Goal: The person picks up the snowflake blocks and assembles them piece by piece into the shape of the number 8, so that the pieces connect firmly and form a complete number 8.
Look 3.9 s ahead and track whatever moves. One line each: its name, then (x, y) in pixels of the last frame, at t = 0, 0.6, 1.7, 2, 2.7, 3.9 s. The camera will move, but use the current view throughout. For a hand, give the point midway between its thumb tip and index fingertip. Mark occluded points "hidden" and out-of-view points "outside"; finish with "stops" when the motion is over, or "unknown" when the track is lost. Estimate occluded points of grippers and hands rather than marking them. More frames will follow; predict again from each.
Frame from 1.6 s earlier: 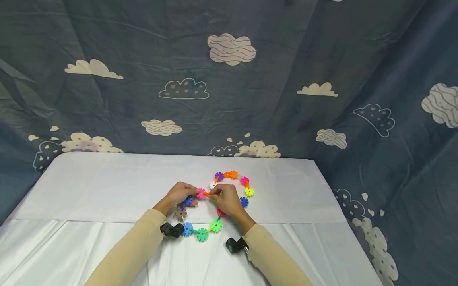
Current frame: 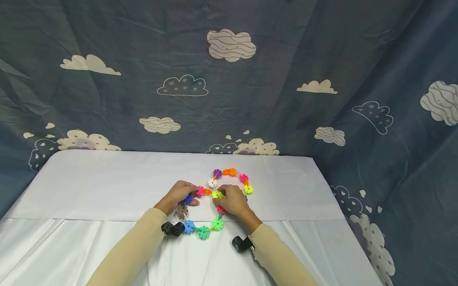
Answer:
colorful snowflake block figure-8 assembly: (215, 195) (214, 196) (217, 199) (217, 198) (213, 195) (203, 193)
left hand: (205, 189) (206, 190) (209, 192) (209, 193) (206, 193) (195, 194)
right hand: (222, 195) (220, 195) (224, 200) (224, 201) (219, 195) (209, 191)

